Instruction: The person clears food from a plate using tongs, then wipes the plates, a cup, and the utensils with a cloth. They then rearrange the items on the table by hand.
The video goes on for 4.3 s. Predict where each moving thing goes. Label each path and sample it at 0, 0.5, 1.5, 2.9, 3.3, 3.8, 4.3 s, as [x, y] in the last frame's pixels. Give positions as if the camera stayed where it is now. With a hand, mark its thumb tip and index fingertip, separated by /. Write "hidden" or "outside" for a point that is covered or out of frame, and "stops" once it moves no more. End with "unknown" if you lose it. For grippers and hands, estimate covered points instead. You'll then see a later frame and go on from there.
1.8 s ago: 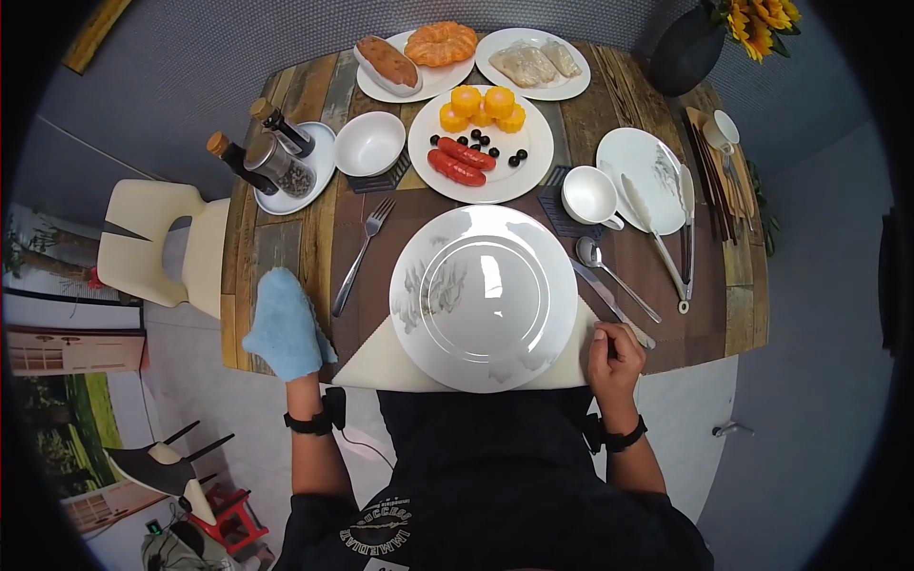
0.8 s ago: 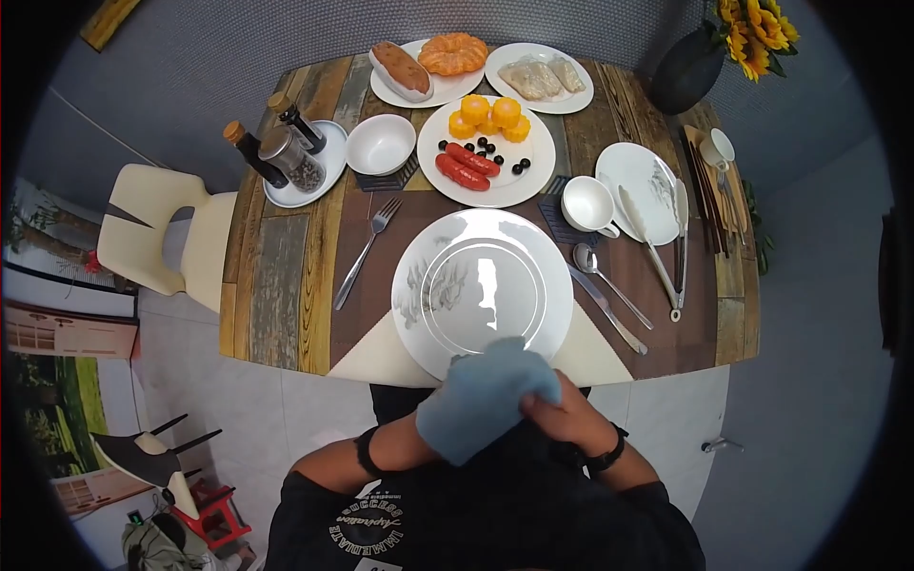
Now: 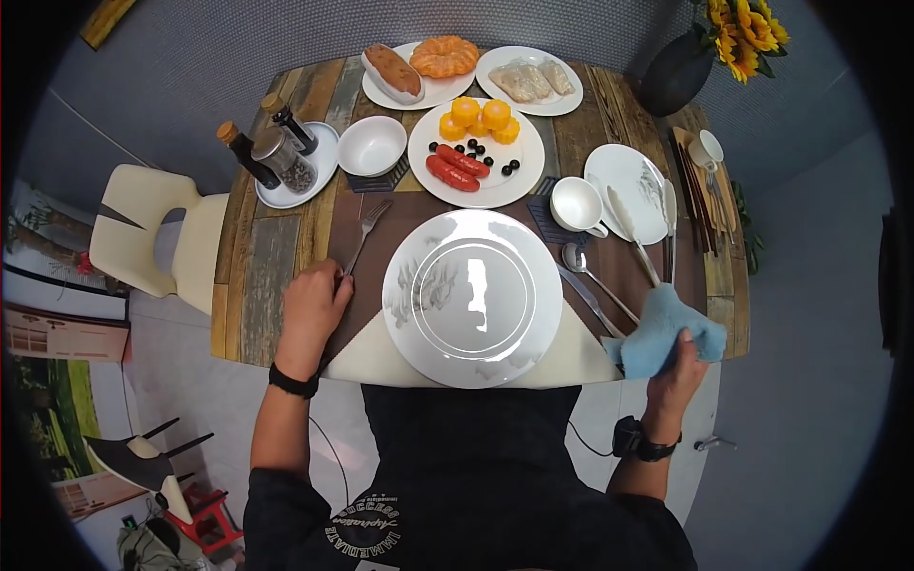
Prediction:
light blue cloth: [665, 334] [605, 291] [422, 268] [478, 324] [420, 338] [496, 253] [421, 244]
left hand: [348, 278]/[334, 279] [332, 278]/[326, 275] [417, 372]/[375, 299] stops
right hand: [686, 333]/[689, 316] [597, 302]/[605, 273] [454, 298]/[439, 261] [502, 334]/[486, 319] [442, 356]/[427, 343] [514, 287]/[503, 257] [440, 280]/[427, 240]

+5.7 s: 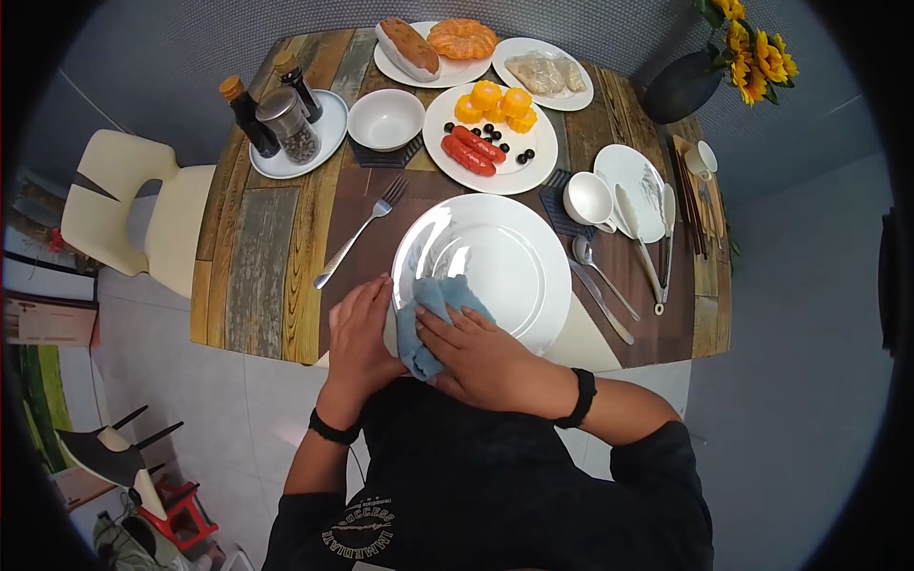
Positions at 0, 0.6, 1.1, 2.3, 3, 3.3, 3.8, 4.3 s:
light blue cloth: [433, 320] [490, 355] [456, 344] [520, 291] [471, 242] [452, 316] [484, 263] [521, 348]
right hand: [435, 377]/[420, 324] [506, 407]/[491, 365] [464, 400]/[445, 359] [519, 334]/[533, 281] [470, 282]/[476, 229] [459, 363]/[448, 313] [482, 302]/[486, 255] [538, 385]/[514, 364]

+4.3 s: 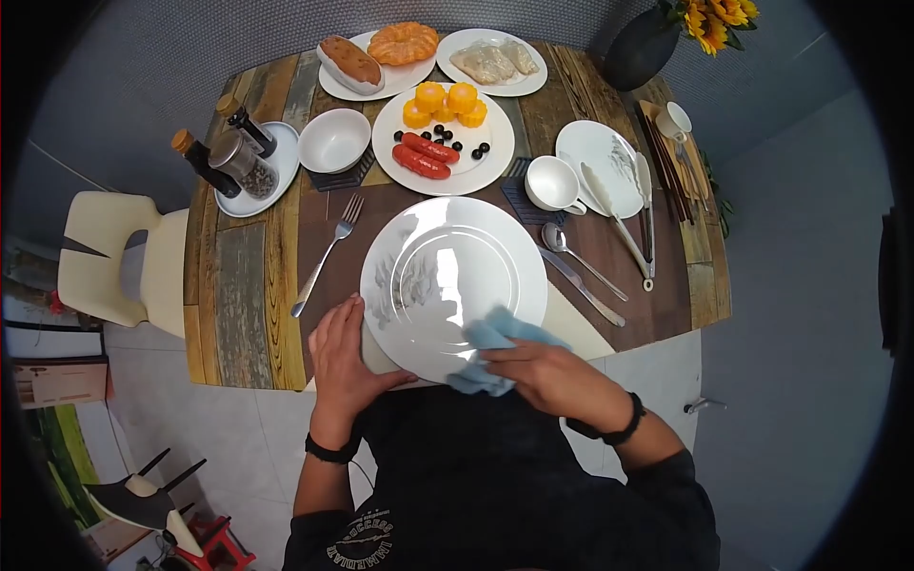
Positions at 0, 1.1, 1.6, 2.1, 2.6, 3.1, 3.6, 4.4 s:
light blue cloth: [496, 350] [498, 358] [352, 383] [345, 357] [331, 352] [312, 380] [364, 397] [374, 379]
white cup with handle: [551, 184] [551, 184] [551, 184] [551, 184] [552, 184] [510, 219] [393, 381] [411, 337]
left hand: [406, 376]/[360, 301] [464, 372]/[462, 338] [298, 360]/[330, 334] [297, 341]/[336, 311] [278, 355]/[300, 320] [301, 391]/[311, 312] [420, 378]/[375, 337] [470, 370]/[403, 298]
right hand: [519, 385]/[489, 367] [533, 325]/[493, 333] [400, 349]/[388, 371] [540, 261]/[543, 239] [573, 208]/[571, 214] [541, 250]/[528, 259] [441, 397]/[442, 391] [454, 370]/[442, 367]

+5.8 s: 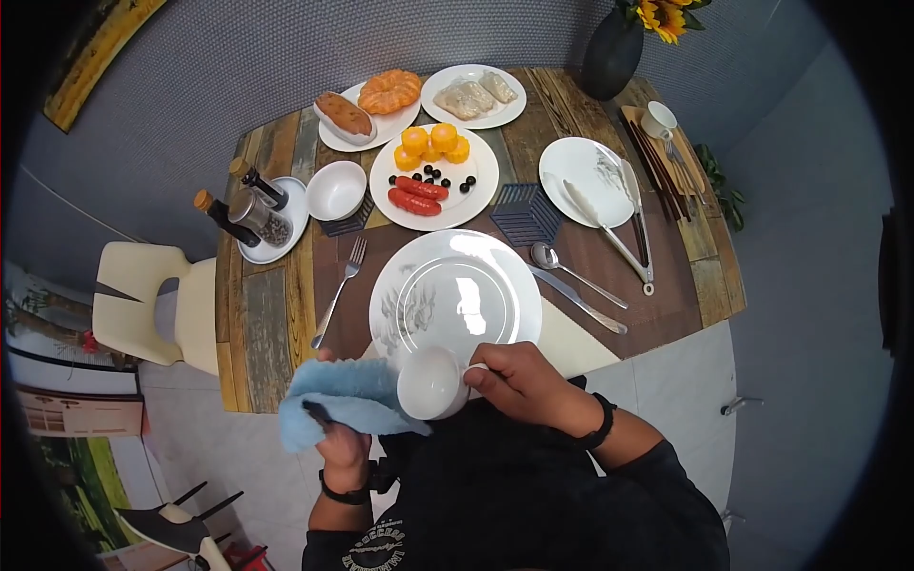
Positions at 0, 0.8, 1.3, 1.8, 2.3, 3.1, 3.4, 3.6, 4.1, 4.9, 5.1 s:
light blue cloth: [343, 400] [427, 408] [428, 398] [361, 356] [448, 388] [459, 409] [443, 407] [461, 432] [443, 401] [374, 324] [393, 333]
white cup with handle: [433, 383] [463, 375] [471, 362] [457, 356] [449, 345] [479, 374] [463, 384] [474, 394] [453, 359] [406, 363] [415, 374]
left hand: [302, 402]/[322, 354] [460, 396]/[449, 400] [459, 395]/[463, 356] [313, 367]/[355, 314] [454, 397]/[450, 376] [476, 420]/[466, 396] [473, 407]/[460, 395] [462, 418]/[447, 398] [470, 408]/[459, 386] [380, 343]/[397, 315] [398, 340]/[417, 321]
right hand: [463, 375]/[479, 382] [462, 369]/[480, 372] [475, 368]/[498, 362] [473, 355]/[494, 352] [462, 353]/[480, 353] [465, 346]/[467, 356] [446, 394]/[475, 385] [454, 343]/[452, 367] [452, 387]/[473, 378] [450, 385]/[445, 376] [461, 391]/[451, 377]

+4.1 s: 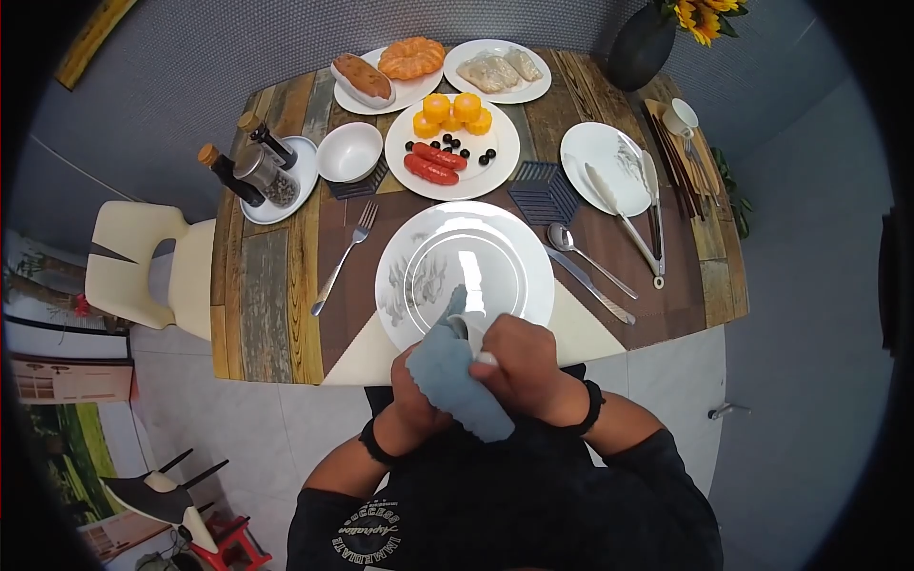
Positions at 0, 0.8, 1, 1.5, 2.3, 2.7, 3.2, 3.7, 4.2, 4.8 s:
light blue cloth: [454, 378] [387, 292] [406, 303] [384, 346] [381, 362] [397, 373] [404, 366] [413, 365] [401, 351] [351, 340]
white cup with handle: [473, 334] [419, 335] [427, 348] [540, 228] [555, 185] stops
metal tongs with white tips: [641, 218] [641, 218] [641, 218] [641, 218] [641, 218] [641, 218] [635, 211] [641, 216] [464, 313] [407, 366]
left hand: [481, 388]/[472, 364] [393, 312]/[411, 284] [412, 311]/[433, 292] [340, 327]/[374, 303] [346, 345]/[385, 317] [377, 356]/[412, 326] [374, 356]/[417, 329] [379, 353]/[425, 326] [381, 337]/[392, 307] [394, 332]/[380, 310]
right hand: [469, 365]/[489, 357] [464, 362]/[458, 352] [472, 369]/[463, 354] [572, 269]/[567, 267] [573, 210]/[568, 214] [571, 212]/[567, 219] [632, 235]/[655, 216] [642, 249]/[668, 233] [496, 351]/[509, 322] [472, 389]/[466, 377]

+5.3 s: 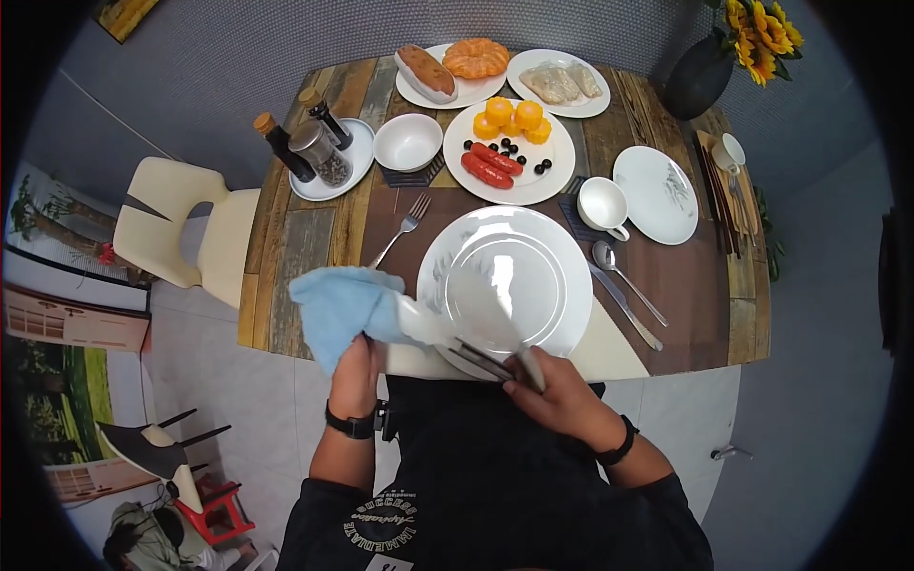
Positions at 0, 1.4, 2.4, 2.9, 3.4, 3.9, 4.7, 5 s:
light blue cloth: [347, 307] [423, 335] [388, 332] [346, 314] [374, 306] [419, 335] [384, 312] [341, 295]
metal tongs with white tips: [478, 340] [438, 340] [479, 320] [470, 347] [473, 386] [453, 401] [446, 395] [521, 327]
left hand: [370, 296]/[374, 282] [446, 332]/[436, 307] [437, 319]/[400, 273] [333, 288]/[350, 311] [349, 287]/[364, 256] [433, 331]/[426, 306] [384, 306]/[385, 287] [332, 285]/[344, 259]
right hand: [510, 389]/[514, 374] [478, 373]/[488, 344] [493, 370]/[488, 353] [498, 383]/[505, 397] [494, 403]/[515, 428] [473, 406]/[487, 428] [477, 407]/[490, 430] [520, 383]/[512, 404]

